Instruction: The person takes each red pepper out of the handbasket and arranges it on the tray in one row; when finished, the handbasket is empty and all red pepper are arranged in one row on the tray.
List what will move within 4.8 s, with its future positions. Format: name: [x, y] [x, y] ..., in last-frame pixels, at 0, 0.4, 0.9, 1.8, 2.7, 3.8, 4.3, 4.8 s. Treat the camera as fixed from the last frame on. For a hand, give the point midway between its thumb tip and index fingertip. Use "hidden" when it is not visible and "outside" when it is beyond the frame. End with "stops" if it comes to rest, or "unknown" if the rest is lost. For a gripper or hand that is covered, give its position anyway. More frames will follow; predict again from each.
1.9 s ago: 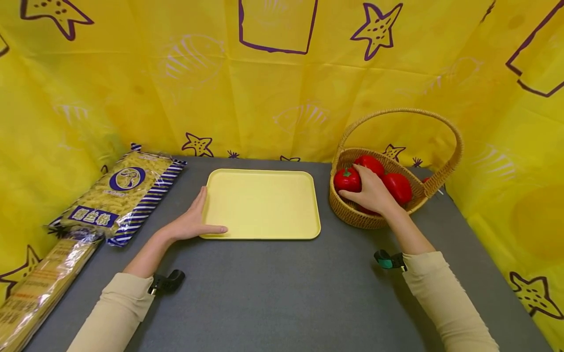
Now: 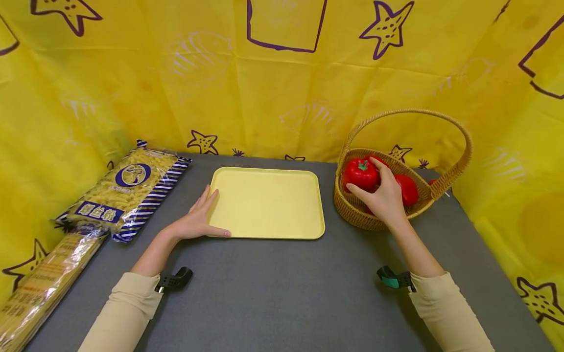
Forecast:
red bell pepper: [360, 175] [353, 172] [335, 174] [301, 187] [275, 196] [241, 192] [230, 188] [221, 187]
right hand: [358, 170] [350, 169] [331, 172] [297, 185] [270, 195] [236, 189] [225, 185] [216, 184]

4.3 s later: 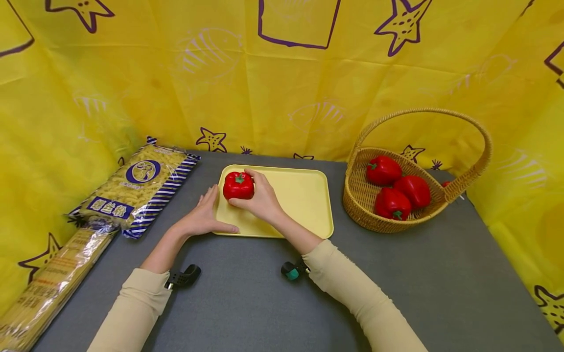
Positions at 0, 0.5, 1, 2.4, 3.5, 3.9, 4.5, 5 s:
red bell pepper: [238, 187] [229, 186] stops
left hand: [223, 206] [226, 204] [226, 203] [224, 204] [222, 203] [218, 211] [218, 215] [218, 217]
right hand: [233, 184] [225, 183] [223, 184] [281, 182] [391, 190] [393, 199] [389, 202] [384, 200]

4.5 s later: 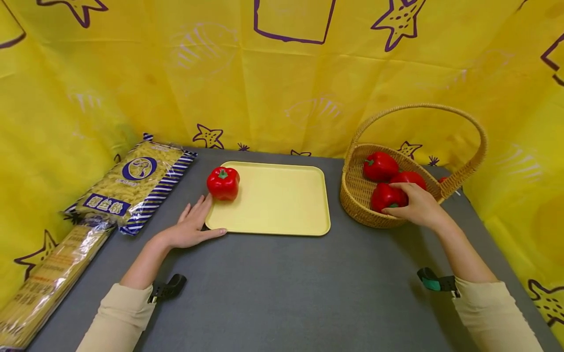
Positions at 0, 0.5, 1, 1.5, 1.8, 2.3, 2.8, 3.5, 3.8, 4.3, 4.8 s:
red bell pepper: [388, 198] [386, 196] [386, 195] [384, 196] [380, 194] [377, 194] [381, 189] [368, 177] [349, 180] [313, 187] [286, 190]
right hand: [386, 199] [381, 196] [384, 194] [378, 191] [377, 191] [373, 193] [379, 189] [366, 176] [346, 180] [310, 186] [283, 191]

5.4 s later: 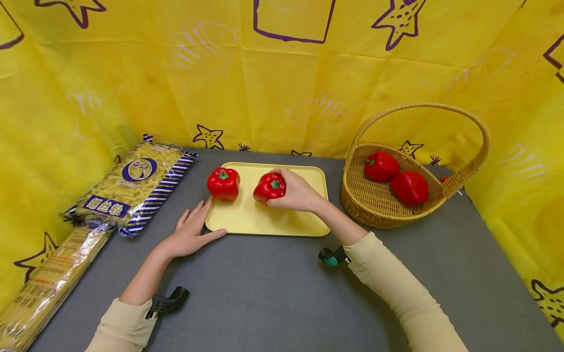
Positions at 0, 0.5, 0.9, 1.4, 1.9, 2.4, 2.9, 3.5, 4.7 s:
red bell pepper: [270, 189] [262, 187] [257, 186] stops
right hand: [265, 188] [256, 184] [251, 182] [247, 182] [246, 181] [262, 178] [295, 176] [344, 178] [383, 161]

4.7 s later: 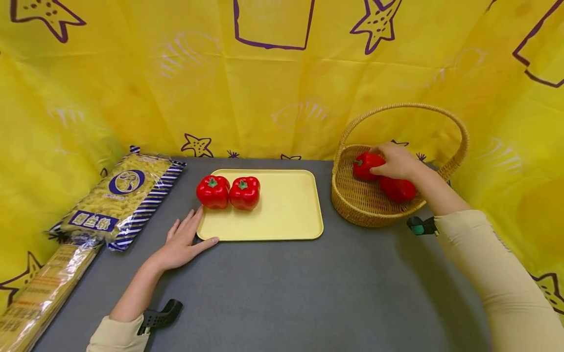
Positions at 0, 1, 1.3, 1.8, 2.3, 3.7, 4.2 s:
red bell pepper: [368, 167] [366, 166] [365, 166] [364, 166] [363, 162] [331, 180] [305, 189]
right hand: [369, 161] [366, 162] [364, 162] [362, 161] [365, 156] [335, 174] [307, 186]

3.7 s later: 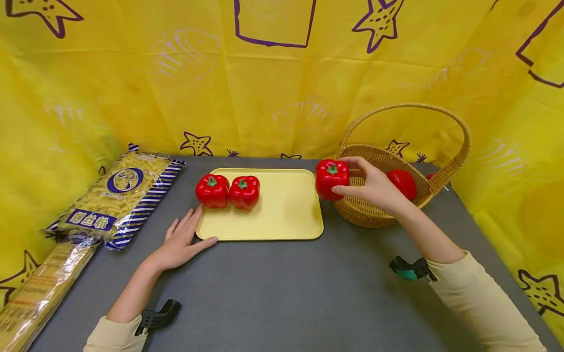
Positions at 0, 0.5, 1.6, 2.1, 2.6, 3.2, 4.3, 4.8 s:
red bell pepper: [332, 180] [306, 189] [281, 193] [276, 193] stops
right hand: [336, 174] [308, 186] [281, 192] [277, 190] [275, 190] [278, 188] [324, 177] [351, 177]

